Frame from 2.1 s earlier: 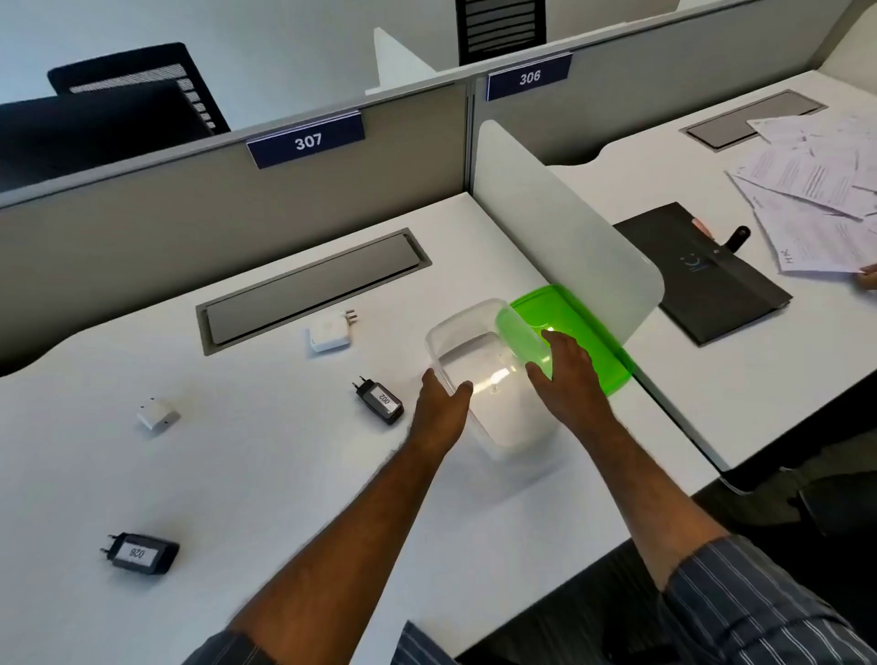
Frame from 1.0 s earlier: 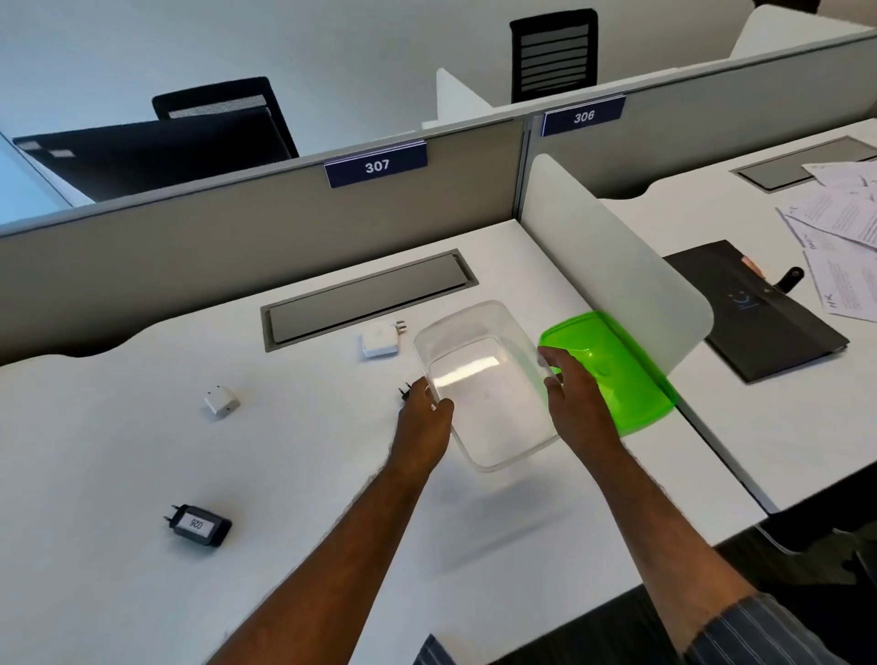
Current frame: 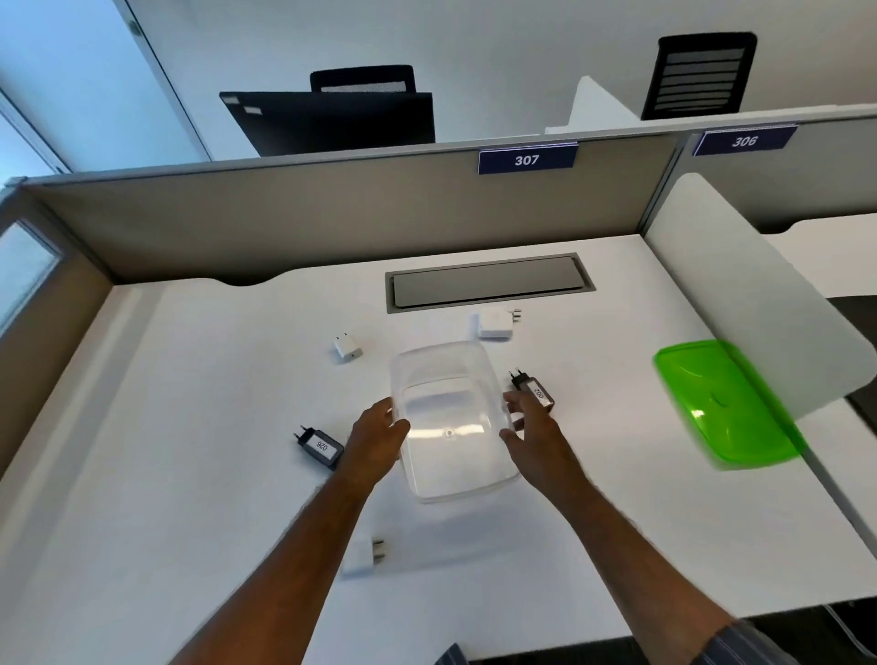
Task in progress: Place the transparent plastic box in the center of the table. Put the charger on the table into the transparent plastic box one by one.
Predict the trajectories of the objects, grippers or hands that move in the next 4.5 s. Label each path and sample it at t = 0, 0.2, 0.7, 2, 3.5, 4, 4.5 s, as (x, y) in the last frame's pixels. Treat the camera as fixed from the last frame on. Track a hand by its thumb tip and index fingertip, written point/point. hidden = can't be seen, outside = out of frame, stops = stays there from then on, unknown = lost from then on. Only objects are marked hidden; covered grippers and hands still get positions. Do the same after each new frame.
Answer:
transparent plastic box: (454, 421) (444, 432) (440, 438) (429, 431) stops
white square charger: (360, 554) (360, 554) (360, 554) (347, 555) (423, 483) (424, 493) (424, 493)
left hand: (401, 425)/(408, 413) (393, 437)/(398, 423) (395, 439)/(400, 424) (292, 496)/(272, 464) (299, 509)/(272, 478) stops
right hand: (503, 434)/(501, 403) (493, 446)/(492, 417) (490, 454)/(489, 423) (354, 569)/(338, 526) (429, 500)/(419, 471) (410, 459)/(406, 452) (311, 446)/(317, 424)

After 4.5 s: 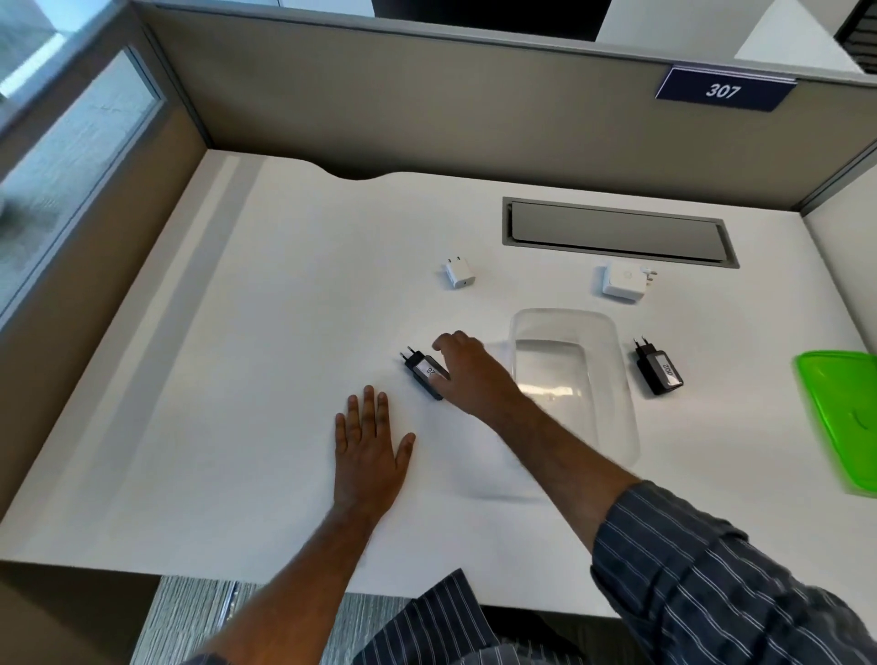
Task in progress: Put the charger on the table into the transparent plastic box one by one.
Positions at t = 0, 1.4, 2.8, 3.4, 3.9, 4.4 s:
black charger labelled 026: (428, 373) (564, 403) (547, 417) stops
small white charger: (459, 271) (459, 271) (459, 271) (457, 270) (474, 255) (561, 333)
left hand: (405, 434)/(376, 397) (426, 438)/(402, 397) (450, 427)/(428, 385) stops
right hand: (433, 375)/(439, 352) (571, 424)/(571, 395) (499, 281)/(501, 269) (451, 280)/(474, 262) (476, 269)/(484, 253) (562, 355)/(562, 321)

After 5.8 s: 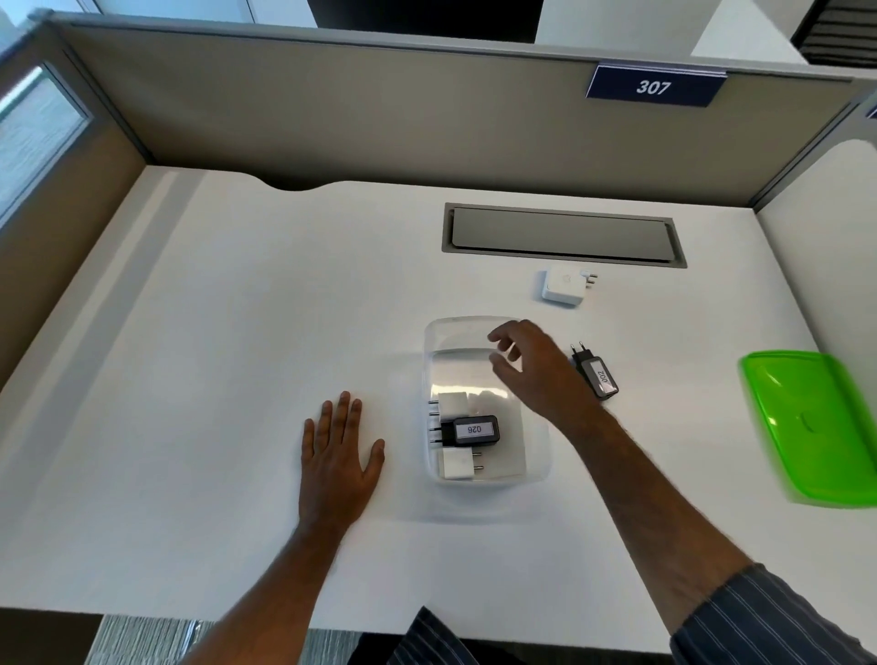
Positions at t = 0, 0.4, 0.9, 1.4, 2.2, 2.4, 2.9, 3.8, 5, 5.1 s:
black charger labelled 022: (596, 374) (585, 363) (589, 370) (549, 332) (458, 380) (457, 380) (472, 380) stops
large white charger: (565, 287) (565, 287) (565, 287) (565, 287) (565, 287) (565, 287) (565, 287) (555, 284) (452, 379) (449, 383)
right hand: (494, 358)/(492, 343) (592, 369)/(598, 358) (588, 382)/(603, 374) (543, 348)/(559, 323) (483, 387)/(468, 374) (479, 385)/(464, 366) (541, 303)/(547, 285) (552, 304)/(569, 269) (454, 411)/(460, 366) (455, 415)/(456, 373)

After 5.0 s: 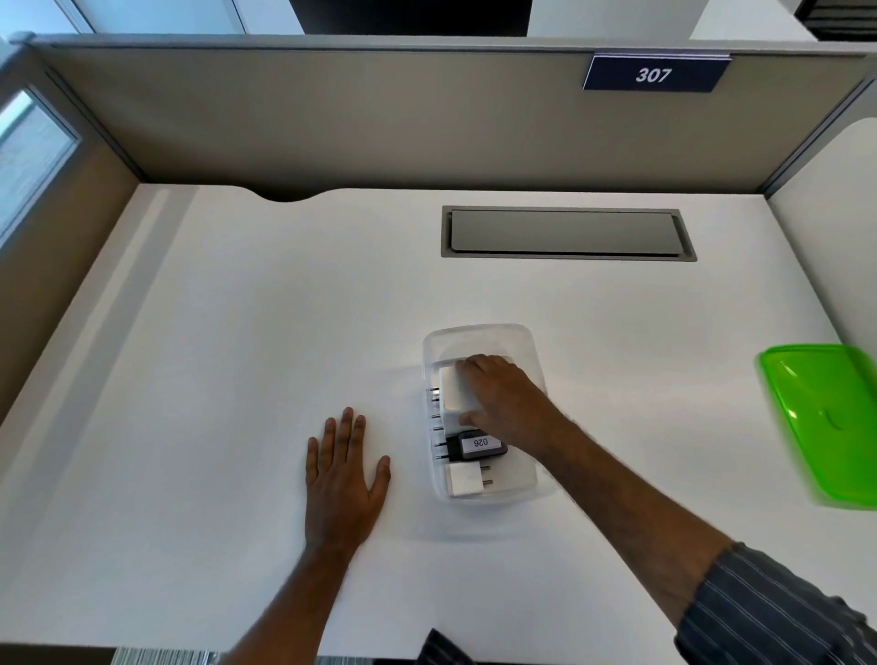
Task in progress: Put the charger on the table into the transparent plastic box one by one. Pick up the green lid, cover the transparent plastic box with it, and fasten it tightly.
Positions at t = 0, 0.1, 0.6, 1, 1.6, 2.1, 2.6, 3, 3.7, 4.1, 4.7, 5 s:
green plastic lid: (828, 422) (828, 422) (828, 422) (828, 422) (828, 422) (828, 422) (828, 422) (828, 422) outside outside outside outside
large white charger: (458, 391) (455, 395) (451, 410) stops
left hand: (380, 461)/(356, 418) (380, 460)/(356, 418) (379, 460)/(355, 418) (379, 461)/(355, 419) (381, 392)/(367, 357) (510, 335)/(490, 295) (703, 381)/(681, 338) (808, 433)/(770, 388) (829, 413)/(790, 394) (801, 380)/(795, 364) (705, 331)/(709, 323) (600, 315)/(636, 334)
right hand: (461, 424)/(465, 377) (462, 428)/(462, 384) (461, 450)/(454, 392) (471, 427)/(475, 383) (529, 430)/(541, 403) (663, 434)/(683, 409) (802, 451)/(826, 430) outside (865, 493)/outside (868, 464)/outside (834, 402)/(850, 391) (833, 381)/(796, 376)

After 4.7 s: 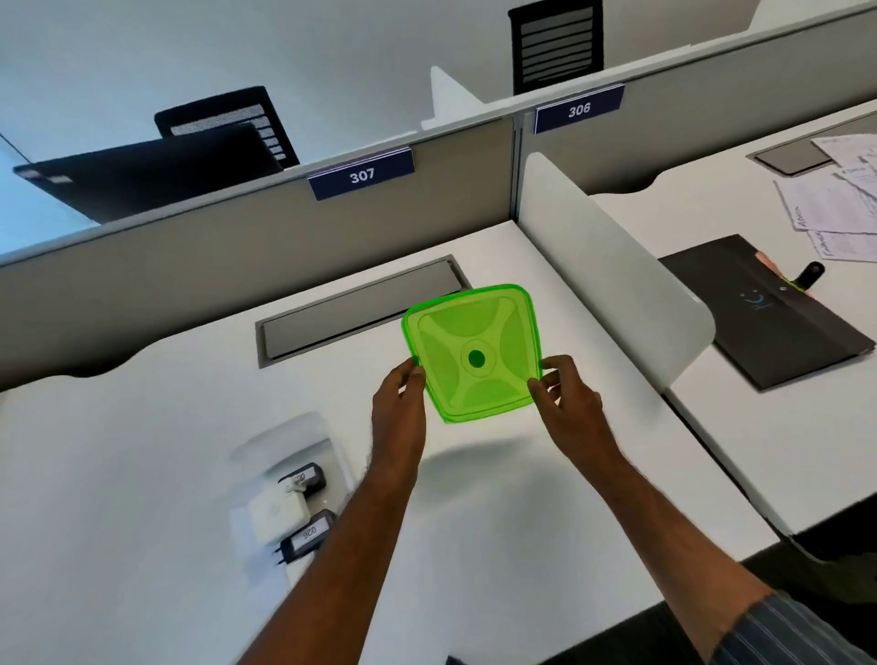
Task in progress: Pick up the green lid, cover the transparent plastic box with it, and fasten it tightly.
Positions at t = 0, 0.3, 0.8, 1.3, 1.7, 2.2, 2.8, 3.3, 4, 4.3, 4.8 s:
green plastic lid: (474, 355) (426, 385) (344, 459) (292, 520) (302, 510) (304, 500) stops
left hand: (411, 371)/(420, 361) (313, 395)/(354, 395) (262, 484)/(253, 475) (216, 541)/(198, 530) (227, 534)/(215, 519) (230, 509)/(227, 500) (239, 454)/(240, 452) (241, 452)/(240, 451) (243, 473)/(230, 456) (249, 531)/(240, 524) (257, 579)/(261, 618)
right hand: (533, 383)/(540, 370) (499, 375)/(483, 379) (378, 441)/(382, 416) (316, 506)/(318, 464) (320, 493)/(320, 453) (317, 477)/(319, 447) (328, 474)/(335, 449) (331, 522)/(385, 530) (333, 535)/(372, 526) (328, 466)/(348, 465) (295, 403)/(316, 415)

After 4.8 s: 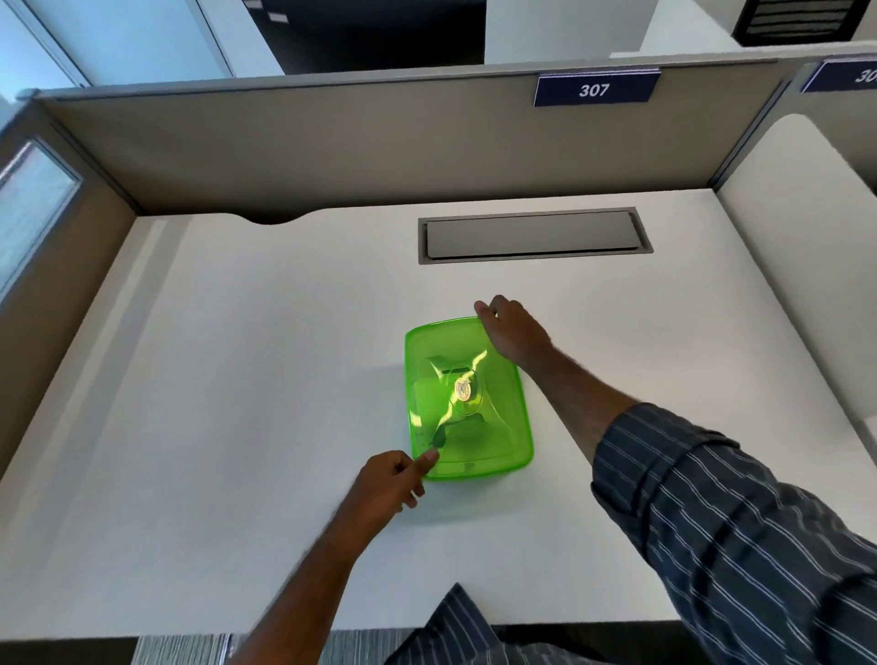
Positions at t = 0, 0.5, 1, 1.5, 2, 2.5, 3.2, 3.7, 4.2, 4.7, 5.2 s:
transparent plastic box: (467, 402) (467, 402) (467, 402) (467, 402) (467, 402) (467, 402) (461, 407) (460, 415) (463, 424) (465, 410) (464, 343)
green plastic lid: (466, 396) (468, 396) (467, 395) (467, 397) (467, 396) (468, 398) (463, 402) (461, 411) (463, 420) (465, 402) (464, 326)
black charger labelled 026: (458, 429) (458, 429) (458, 429) (458, 429) (458, 429) (458, 429) (460, 434) (482, 439) (492, 443) (494, 424) hidden
left hand: (433, 450)/(418, 484) (438, 455)/(424, 490) (436, 455)/(432, 501) (437, 457)/(428, 501) (408, 398)/(397, 418) (453, 324)/(442, 308) (443, 339)/(426, 336) (408, 376)/(390, 384) (399, 410)/(377, 422) (400, 396)/(381, 410) (405, 318)/(387, 330)
right hand: (479, 305)/(490, 323) (485, 307)/(490, 325) (486, 307)/(491, 326) (487, 307)/(492, 326) (491, 319)/(508, 334) (521, 413)/(543, 437) (516, 451)/(520, 471) (537, 420)/(545, 423) (531, 416)/(530, 389) (534, 387)/(530, 366) (525, 312)/(523, 295)

